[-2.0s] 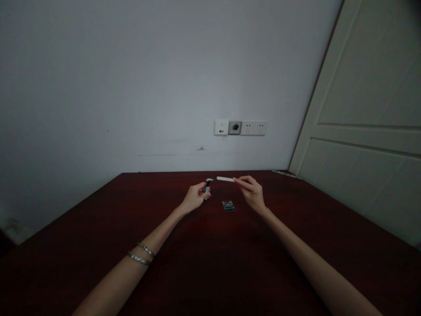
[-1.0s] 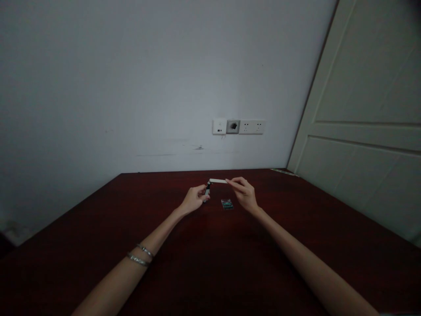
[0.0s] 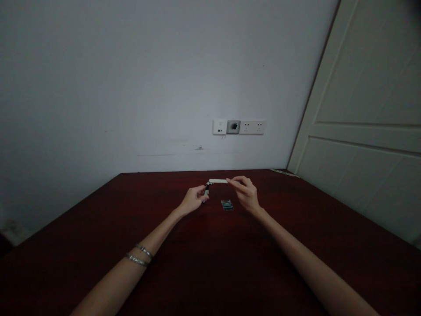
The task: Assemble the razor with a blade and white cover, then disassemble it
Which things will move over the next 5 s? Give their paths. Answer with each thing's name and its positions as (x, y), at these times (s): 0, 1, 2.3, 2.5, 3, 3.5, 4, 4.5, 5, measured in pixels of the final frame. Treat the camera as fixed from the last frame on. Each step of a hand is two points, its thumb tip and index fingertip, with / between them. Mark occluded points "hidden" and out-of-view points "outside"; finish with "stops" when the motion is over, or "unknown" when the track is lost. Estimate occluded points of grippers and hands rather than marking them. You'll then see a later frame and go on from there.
slim white brush: (223, 182) (221, 178) (217, 177) (217, 190) (222, 192) (223, 186) (215, 205) (225, 188) (221, 192)
left hand: (209, 198)/(209, 195) (216, 198)/(214, 199) (214, 193)/(214, 190) (214, 191)/(214, 189) (219, 196)/(218, 194) stops
right hand: (236, 184)/(226, 180) (237, 185)/(226, 178) (223, 188)/(217, 176) (224, 199)/(218, 186) (224, 197)/(220, 203) (223, 196)/(221, 202) (218, 206)/(216, 213) (225, 197)/(224, 203) (221, 198)/(220, 205)

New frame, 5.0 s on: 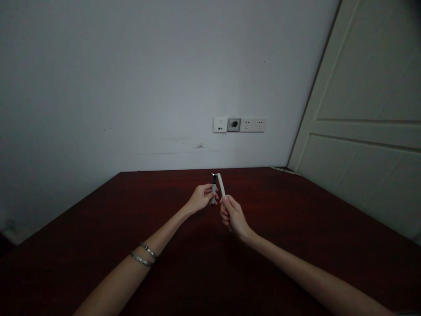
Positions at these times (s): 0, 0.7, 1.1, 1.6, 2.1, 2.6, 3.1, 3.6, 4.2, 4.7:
grey and black razor: (214, 189) (213, 189) (211, 188) (211, 187) (210, 187) (209, 186) stops
left hand: (219, 194)/(217, 193) (217, 194)/(216, 192) (216, 193)/(215, 191) (215, 193)/(215, 191) (214, 193)/(212, 190) (213, 194)/(212, 191) (214, 190)/(213, 189) (213, 188)/(213, 185) (213, 190)/(212, 191) (213, 190)/(214, 189)

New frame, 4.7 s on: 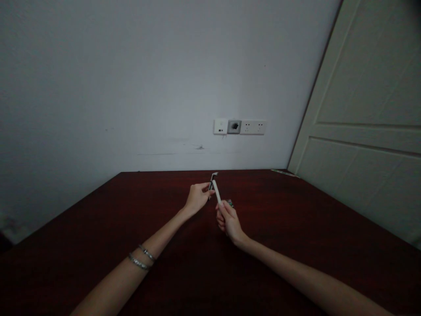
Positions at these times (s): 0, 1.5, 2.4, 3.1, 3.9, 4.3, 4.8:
slim white brush: (218, 197) (221, 185) (215, 193) (221, 190) (226, 165) (224, 176) (223, 179)
right hand: (220, 201)/(219, 208) (221, 194)/(218, 201) (217, 196)/(215, 203) (220, 196)/(218, 203) (231, 173)/(230, 180) (229, 178)/(228, 180) (231, 181)/(229, 181)

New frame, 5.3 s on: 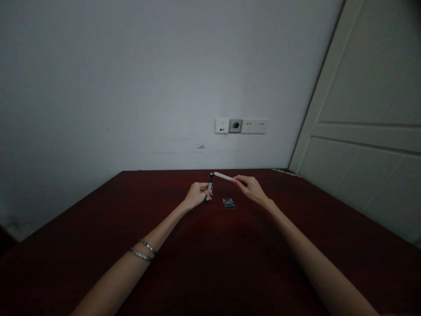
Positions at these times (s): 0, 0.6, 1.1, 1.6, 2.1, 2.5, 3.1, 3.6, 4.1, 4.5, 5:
slim white brush: (228, 178) (224, 179) (231, 175) (231, 185) (227, 184) (220, 185) (229, 184) (231, 186) (228, 183) (232, 184) (231, 185)
left hand: (213, 192)/(213, 191) (211, 193)/(212, 191) (210, 191)/(211, 189) (207, 188)/(210, 186) (209, 191)/(212, 188) (208, 189)/(212, 186) stops
right hand: (234, 181)/(230, 182) (232, 183)/(228, 183) (238, 178)/(233, 175) (235, 187)/(229, 185) (234, 187)/(228, 185) (231, 187)/(226, 186) (235, 186)/(235, 190) (238, 187)/(241, 193) (235, 184)/(237, 190) (238, 185)/(241, 191) (238, 186)/(240, 192)

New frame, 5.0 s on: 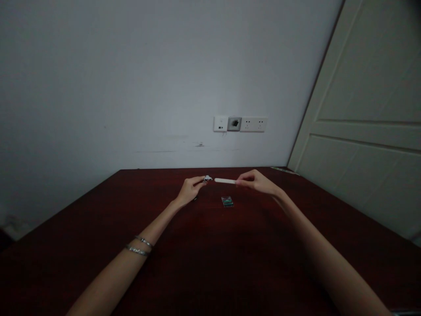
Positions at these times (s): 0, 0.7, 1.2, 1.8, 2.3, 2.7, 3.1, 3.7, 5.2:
slim white brush: (229, 182) (222, 177) (217, 182) (213, 191) (219, 181) (219, 184) stops
right hand: (236, 182)/(238, 188) (227, 180)/(221, 181) (219, 190)/(216, 195) (215, 196)/(213, 203) (219, 189)/(217, 197) (219, 194)/(217, 201) (217, 192)/(216, 199) stops

